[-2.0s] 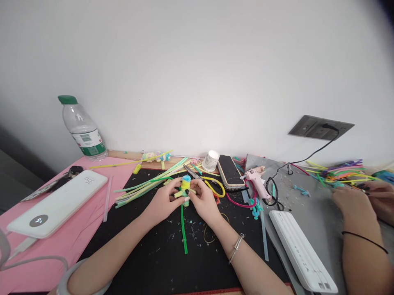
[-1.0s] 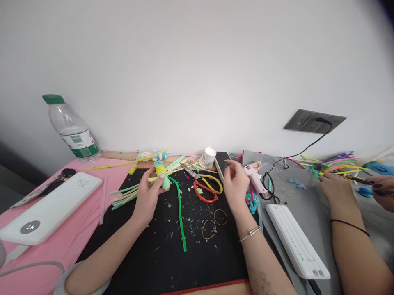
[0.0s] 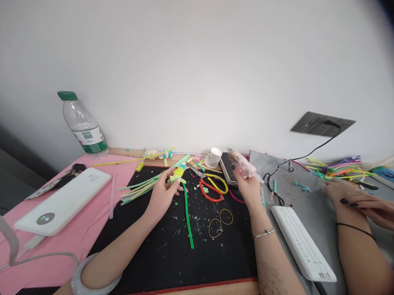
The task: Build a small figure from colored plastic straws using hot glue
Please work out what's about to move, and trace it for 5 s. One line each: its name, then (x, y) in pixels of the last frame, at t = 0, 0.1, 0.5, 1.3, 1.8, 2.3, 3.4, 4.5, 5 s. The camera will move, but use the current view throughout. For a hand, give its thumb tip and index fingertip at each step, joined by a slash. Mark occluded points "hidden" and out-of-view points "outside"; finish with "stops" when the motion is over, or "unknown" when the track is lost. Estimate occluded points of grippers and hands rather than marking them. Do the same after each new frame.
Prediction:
pink hot glue gun: (244, 166) (231, 169) (208, 178) (205, 181) (207, 179) (206, 180) (204, 182) (262, 168) (258, 175)
left hand: (182, 179)/(177, 168) (182, 179)/(178, 170) (185, 180)/(180, 171) (187, 181)/(185, 177) (186, 179)/(184, 176) (183, 178)/(184, 180) (184, 180)/(183, 176) (182, 176)/(179, 171) (176, 174)/(171, 168)
right hand: (235, 169)/(234, 161) (223, 175)/(220, 168) (206, 186)/(201, 178) (203, 188)/(204, 190) (205, 185)/(204, 187) (204, 186)/(205, 189) (202, 190)/(199, 186) (258, 174)/(262, 173) (255, 183)/(258, 185)

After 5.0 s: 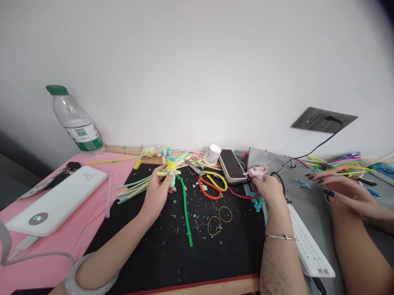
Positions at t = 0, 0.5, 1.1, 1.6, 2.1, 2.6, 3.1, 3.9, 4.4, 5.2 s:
yellow, green and blue craft figure: (171, 170) (171, 169) (175, 170) (175, 171) (176, 172) (179, 173) (186, 178) stops
pink hot glue gun: (257, 172) (347, 160) stops
left hand: (174, 172)/(169, 165) (175, 172)/(170, 165) (178, 174)/(173, 167) (178, 174)/(173, 167) (178, 174)/(174, 167) (182, 175)/(177, 169) (188, 182)/(184, 176) (188, 187)/(187, 180) stops
right hand: (254, 180)/(257, 182) (215, 178)/(210, 180) (204, 181)/(202, 183) (206, 180)/(204, 182) (210, 174)/(206, 176) (205, 176)/(202, 177) (202, 178)/(197, 179) (198, 180)/(194, 181) (198, 180)/(192, 180) (200, 182)/(193, 177)

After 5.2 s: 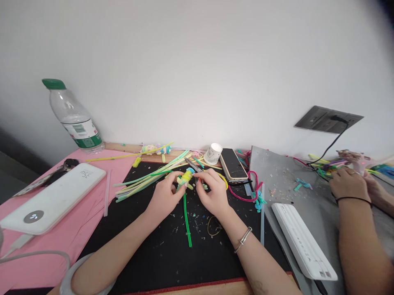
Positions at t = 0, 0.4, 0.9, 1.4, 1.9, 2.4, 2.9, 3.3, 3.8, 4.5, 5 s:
yellow, green and blue craft figure: (187, 178) (169, 167) (162, 164) (160, 163) (162, 164) (164, 164) (185, 177) (189, 181) stops
left hand: (186, 185)/(185, 177) (173, 170)/(168, 164) (166, 166)/(161, 161) (165, 165)/(160, 159) (166, 165)/(161, 162) (167, 166)/(163, 163) (186, 182)/(184, 174) (189, 187)/(188, 179) stops
right hand: (200, 181)/(194, 177) (215, 171)/(211, 171) (204, 177)/(201, 180) (206, 204)/(204, 206) (211, 212)/(205, 217) (208, 211)/(204, 216) (203, 180)/(200, 181) (202, 180)/(198, 183) stops

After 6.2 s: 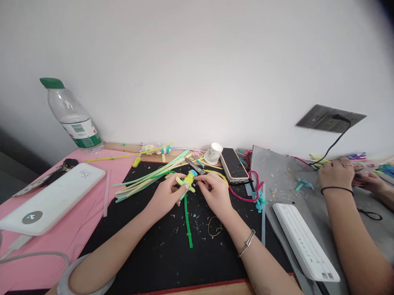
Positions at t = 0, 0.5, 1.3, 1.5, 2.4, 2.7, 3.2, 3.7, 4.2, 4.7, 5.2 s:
yellow, green and blue craft figure: (188, 179) (189, 180) (160, 162) (161, 161) (163, 162) (175, 169) (186, 176) stops
left hand: (189, 184)/(187, 179) (190, 185)/(187, 179) (163, 162)/(161, 159) (163, 163)/(161, 161) (166, 163)/(163, 161) (178, 171)/(174, 165) (188, 181)/(185, 176) stops
right hand: (201, 181)/(195, 181) (201, 181)/(195, 180) (172, 203)/(169, 205) (156, 219)/(154, 216) (157, 214)/(154, 216) (195, 179)/(189, 179) (196, 177)/(190, 177) (194, 179)/(187, 176) stops

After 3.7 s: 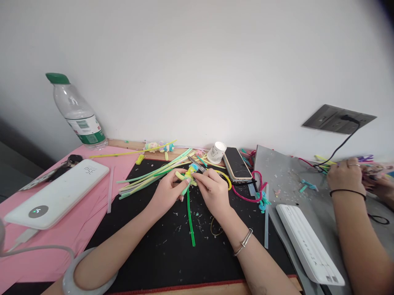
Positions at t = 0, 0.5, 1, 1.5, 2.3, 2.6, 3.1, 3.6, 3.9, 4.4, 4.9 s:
yellow, green and blue craft figure: (189, 175) (189, 174) (188, 174) (188, 174) (181, 168) (181, 167) (187, 174) (189, 172) (186, 170) (174, 160) (183, 178)
left hand: (192, 178)/(189, 173) (192, 178)/(188, 173) (191, 178)/(188, 173) (191, 178)/(188, 172) (183, 170)/(178, 165) (185, 170)/(179, 166) (191, 176)/(186, 173) (188, 177)/(189, 175) (191, 179)/(188, 174) (181, 168)/(175, 162) (188, 184)/(185, 183)
right hand: (198, 177)/(191, 175) (198, 178)/(191, 177) (198, 178)/(191, 175) (198, 178)/(190, 176) (208, 172)/(204, 182) (207, 172)/(200, 172) (190, 183)/(191, 186) (192, 179)/(193, 183) (195, 178)/(192, 185) (209, 176)/(206, 167) (207, 176)/(203, 169)

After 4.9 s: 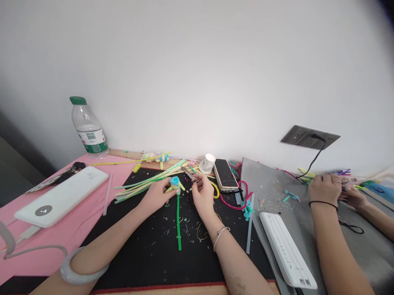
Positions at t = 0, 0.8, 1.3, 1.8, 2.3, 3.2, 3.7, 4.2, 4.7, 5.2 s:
yellow, green and blue craft figure: (175, 185) (171, 176) (171, 174) (167, 171) (166, 171) (168, 172) (179, 185) (179, 190) (179, 190) (180, 178)
bent green pipe cleaner: (178, 215) (178, 215) (178, 215) (179, 222) (184, 212) (201, 175) (209, 176) (204, 177) (172, 170) (162, 172)
left hand: (179, 190)/(176, 190) (176, 180)/(174, 176) (175, 179)/(173, 173) (172, 176)/(171, 173) (171, 176)/(169, 172) (170, 175)/(167, 171) (177, 191)/(177, 186) (176, 183)/(174, 175) (151, 165)/(153, 166) (155, 170)/(152, 164)
right hand: (196, 184)/(193, 177) (193, 185)/(188, 179) (195, 183)/(190, 180) (183, 201)/(178, 193) (186, 198)/(181, 189) (201, 183)/(200, 170) (211, 174)/(204, 176) (205, 174)/(202, 177) (189, 185)/(187, 184) (182, 191)/(177, 189)

